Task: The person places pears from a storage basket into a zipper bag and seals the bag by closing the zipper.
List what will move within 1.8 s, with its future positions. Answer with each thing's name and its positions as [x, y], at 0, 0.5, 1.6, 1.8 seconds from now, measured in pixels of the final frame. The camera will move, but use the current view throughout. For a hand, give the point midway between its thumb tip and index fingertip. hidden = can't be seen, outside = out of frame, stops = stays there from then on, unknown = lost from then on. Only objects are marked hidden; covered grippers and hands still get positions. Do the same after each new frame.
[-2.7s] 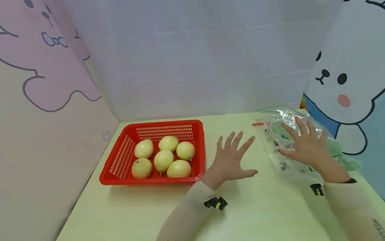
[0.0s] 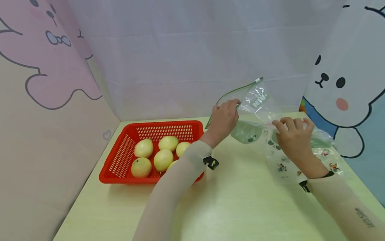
clear zipper bag with green dinosaur print: [265, 120] [256, 117] [238, 130] [238, 129]
left hand: [236, 106] [236, 105] [225, 118] [216, 119]
right hand: [277, 125] [279, 125] [262, 112] [269, 110]

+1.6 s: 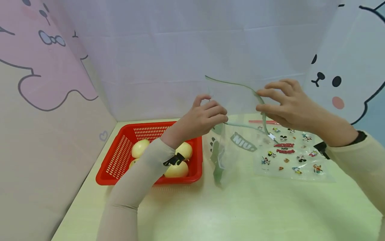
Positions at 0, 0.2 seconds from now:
left hand: [223, 118] [214, 119]

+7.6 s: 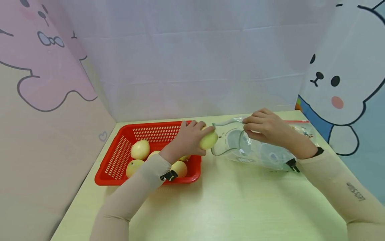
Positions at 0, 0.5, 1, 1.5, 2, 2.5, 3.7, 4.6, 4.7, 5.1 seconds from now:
clear zipper bag with green dinosaur print: [256, 147] [253, 148] [251, 149] [249, 148] [249, 147] stops
pale yellow pear: [208, 140] [221, 144] [219, 150] [219, 154] [261, 142] stops
left hand: [209, 140] [223, 146] [220, 151] [219, 153] [218, 151] [218, 150] [154, 135] [145, 144] stops

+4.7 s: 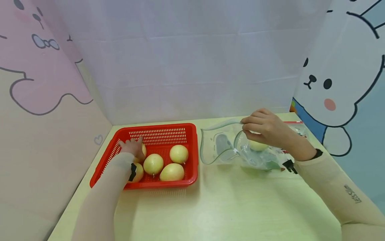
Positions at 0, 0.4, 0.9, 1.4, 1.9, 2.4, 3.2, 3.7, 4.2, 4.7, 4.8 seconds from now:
pale yellow pear: [138, 151] [139, 151] [140, 142] [150, 131] [167, 130] [186, 134] [219, 146] [219, 153] [222, 158] [246, 148] [246, 148]
left hand: [141, 148] [143, 149] [144, 141] [153, 129] [170, 131] [190, 136] [223, 150] [220, 157] [215, 159] [216, 156] [216, 155]

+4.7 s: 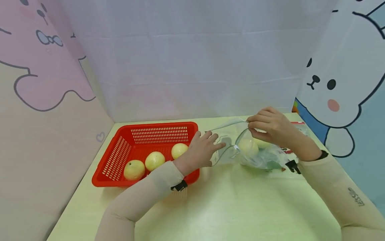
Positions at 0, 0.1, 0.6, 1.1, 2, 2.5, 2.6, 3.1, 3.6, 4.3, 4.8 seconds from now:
pale yellow pear: [180, 151] [180, 151] [180, 151] [180, 151] [180, 151] [182, 151] [182, 151] [182, 150] [180, 139] [197, 136] [211, 143]
left hand: [218, 155] [218, 154] [218, 152] [204, 142] [184, 147] [183, 150] [183, 150] [184, 150] [180, 141] [195, 136] [209, 142]

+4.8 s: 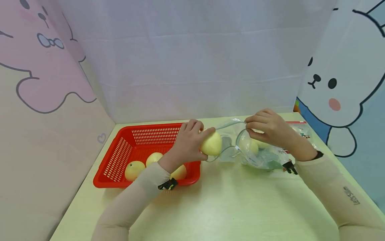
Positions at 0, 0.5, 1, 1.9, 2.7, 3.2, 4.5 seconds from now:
clear zipper bag with green dinosaur print: [247, 145] [247, 146] [247, 147] [247, 146] [248, 145] [249, 145] [231, 131]
pale yellow pear: [211, 143] [218, 156] [218, 155] [239, 156] [239, 156] [239, 156] hidden
left hand: [209, 142] [220, 155] [219, 156] [213, 151] [210, 161] [210, 157] [203, 95]

